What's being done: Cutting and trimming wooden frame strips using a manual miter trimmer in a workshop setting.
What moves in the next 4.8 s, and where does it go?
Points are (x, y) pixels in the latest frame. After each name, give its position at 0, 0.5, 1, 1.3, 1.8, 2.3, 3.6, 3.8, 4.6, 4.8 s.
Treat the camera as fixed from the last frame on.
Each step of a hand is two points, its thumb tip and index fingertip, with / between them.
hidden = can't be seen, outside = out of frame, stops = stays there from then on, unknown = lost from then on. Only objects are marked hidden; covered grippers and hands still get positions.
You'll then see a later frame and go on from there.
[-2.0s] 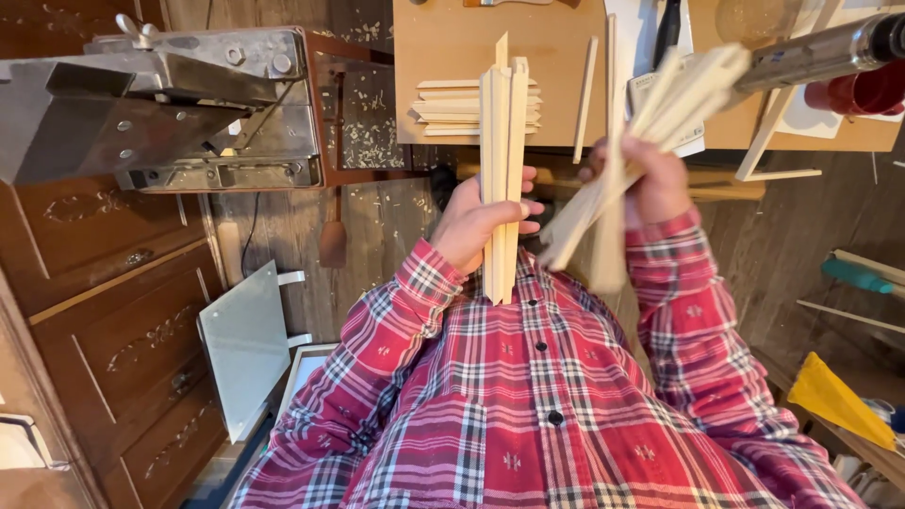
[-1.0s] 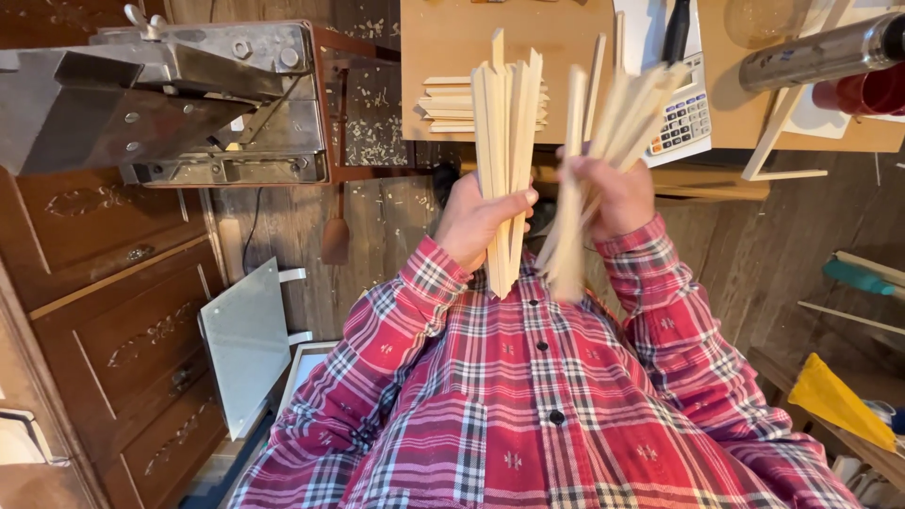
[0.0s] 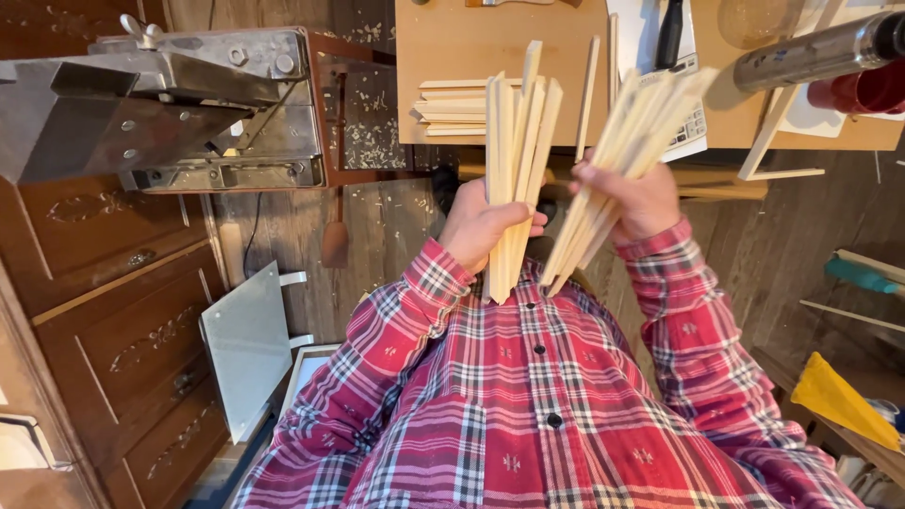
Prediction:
thick bundle of wooden strips: (619, 170) (596, 168) (590, 174) (613, 159) (599, 164) (603, 165) (650, 146) (673, 165) (755, 173) (643, 231)
smaller bundle of wooden strips: (515, 181) (519, 179) (508, 177) (517, 172) (512, 172) (501, 178) (482, 180) (466, 174) (465, 180) (463, 194)
left hand: (529, 207)/(539, 185) (542, 206)/(539, 192) (534, 200)/(534, 182) (537, 202)/(541, 180) (535, 195)/(541, 173) (525, 193)/(530, 170) (512, 193)/(518, 159) (496, 180)/(506, 156) (494, 182)/(499, 183) (486, 193)/(493, 195)
right hand: (590, 169)/(594, 152) (564, 172)/(573, 146) (557, 177)/(568, 149) (581, 162)/(590, 141) (569, 167)/(573, 138) (585, 161)/(586, 134) (628, 130)/(635, 104) (661, 147)/(661, 119) (687, 201)/(716, 150) (607, 276)/(604, 210)

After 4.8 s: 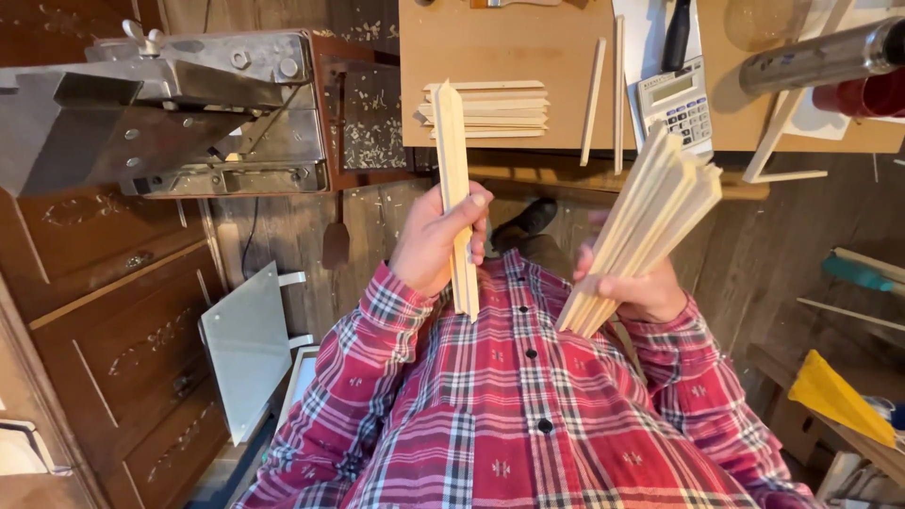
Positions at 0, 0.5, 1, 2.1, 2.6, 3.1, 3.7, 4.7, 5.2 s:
thick bundle of wooden strips: (639, 233) (578, 163) (513, 43) (486, 12) stops
smaller bundle of wooden strips: (455, 198) (436, 207) (406, 224) (488, 198) (528, 212) (561, 192) (533, 165) (490, 46) (484, 52)
short mitered wooden strip: (619, 95) (619, 95) (619, 95) (619, 95) (619, 95) (619, 95) (619, 95) (627, 74) (636, 65)
left hand: (479, 196)/(487, 199) (459, 195)/(466, 194) (430, 179)/(434, 181) (495, 155)/(509, 153) (555, 189)/(563, 186) (531, 184)/(542, 178) (545, 164)/(539, 152) (502, 16)/outside (519, 68)/(514, 42)
right hand: (602, 280)/(599, 212) (565, 208)/(566, 171) (500, 39)/outside (525, 118)/(513, 118) (596, 139)/(585, 142) (622, 107)/(619, 114) (572, 126)/(545, 127) (627, 132)/(650, 131) (631, 130)/(642, 129)

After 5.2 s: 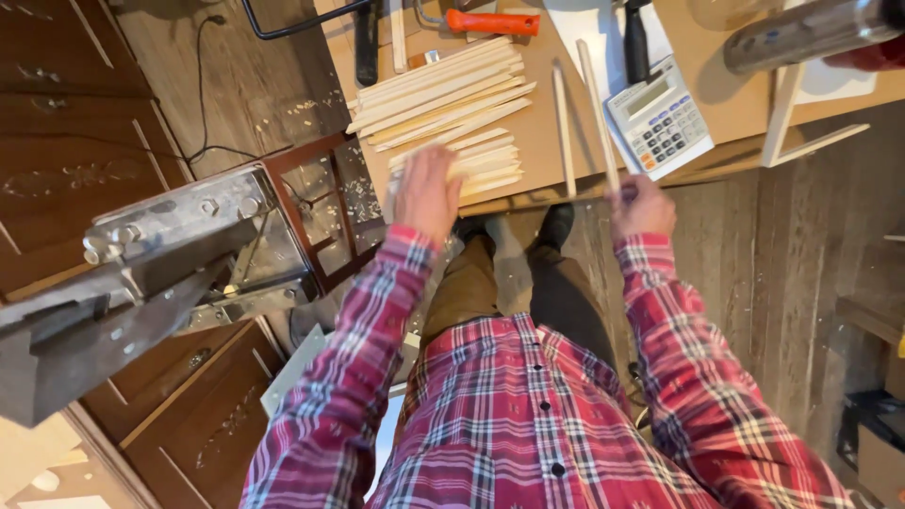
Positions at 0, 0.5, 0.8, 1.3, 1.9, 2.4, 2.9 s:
short mitered wooden strip: (600, 119) (506, 270) (415, 482) outside (423, 476) (426, 461) (435, 471)
left hand: (463, 179)/(452, 154) (553, 307)/(558, 286) (463, 461)/(456, 434) (471, 497)/(462, 475) (449, 467)/(444, 445) (453, 454)/(449, 432) (463, 463)/(459, 441)
right hand: (605, 193)/(619, 188) (593, 315)/(594, 297) (649, 299)/(650, 293) (601, 284)/(603, 274) (505, 148)/(502, 137) (501, 134)/(508, 129) (498, 155)/(500, 145)

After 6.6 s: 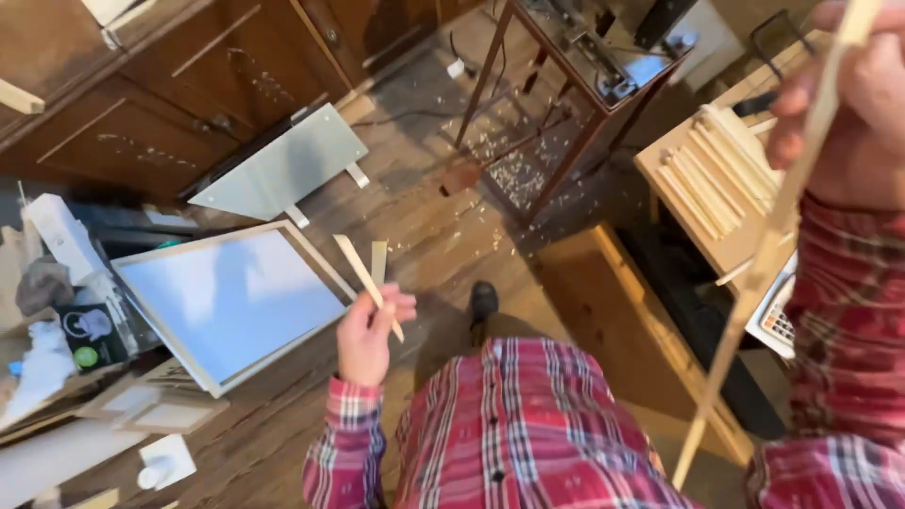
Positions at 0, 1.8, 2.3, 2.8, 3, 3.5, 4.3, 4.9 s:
short mitered wooden strip: (368, 286) hidden hidden hidden outside outside outside outside
long thin wooden strip: (775, 233) (459, 64) (436, 88) (462, 83) (488, 142) (486, 90) (494, 58) (489, 12)
right hand: (837, 28)/(790, 8) outside outside outside outside/(422, 5) (490, 130)/(499, 157) (493, 52)/(506, 86) outside

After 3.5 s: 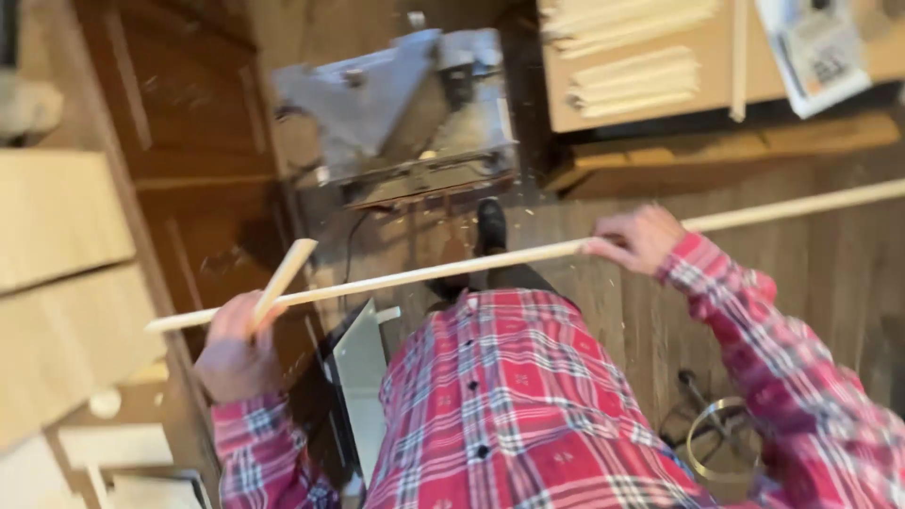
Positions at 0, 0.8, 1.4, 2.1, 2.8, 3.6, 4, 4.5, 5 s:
short mitered wooden strip: (280, 283) (257, 230) (340, 231) (364, 234) (336, 246) (339, 269) (332, 244) (281, 229) (151, 267)
long thin wooden strip: (573, 247) (506, 213) (502, 214) (529, 217) (513, 215) (529, 222) (509, 227) (534, 231) (537, 234)
left hand: (271, 304)/(257, 299) (258, 241)/(242, 238) (322, 237)/(321, 229) (343, 246)/(344, 237) (344, 250)/(348, 239) (348, 272)/(351, 260) (347, 245)/(345, 231) (267, 242)/(257, 233) (153, 248)/(137, 226)
right hand: (585, 251)/(603, 249) (509, 215)/(536, 213) (445, 182)/(465, 148) (470, 235)/(482, 226) (492, 227)/(508, 225) (494, 229)/(508, 224) (496, 230)/(509, 238) stops

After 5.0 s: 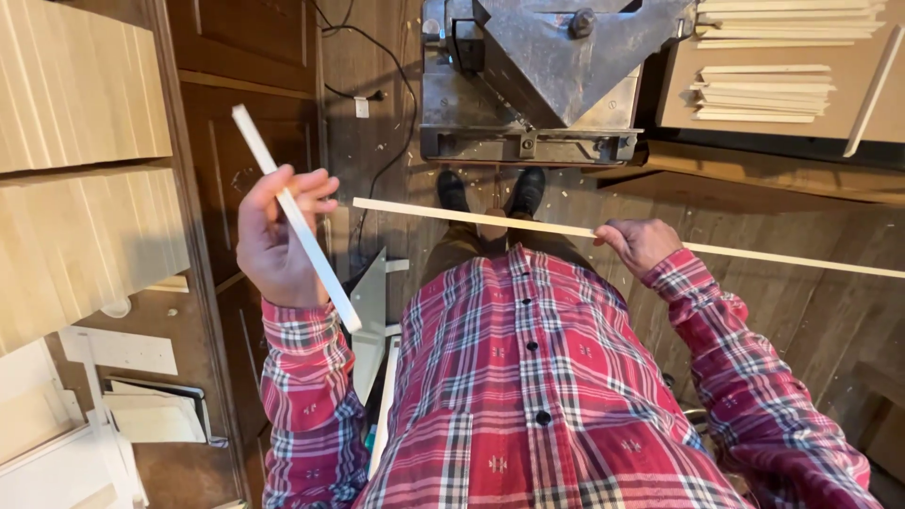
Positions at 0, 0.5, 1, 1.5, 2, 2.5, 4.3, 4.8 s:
short mitered wooden strip: (296, 218) (467, 244) (460, 223) (462, 222) (437, 201) (429, 141) (416, 80) (422, 86)
long thin wooden strip: (639, 239) (637, 241) (635, 241) (637, 243) (644, 229) (653, 155) (494, 71) (508, 77)
left hand: (301, 197)/(286, 169) (470, 247)/(470, 227) (464, 225)/(467, 207) (459, 224)/(465, 208) (447, 204)/(444, 193) (427, 141)/(431, 130) (401, 84)/(412, 66) (396, 94)/(409, 80)
right hand: (599, 232)/(603, 241) (597, 232)/(599, 242) (598, 234)/(601, 242) (599, 233)/(601, 242) (629, 229)/(635, 232) (662, 161)/(682, 158) unknown

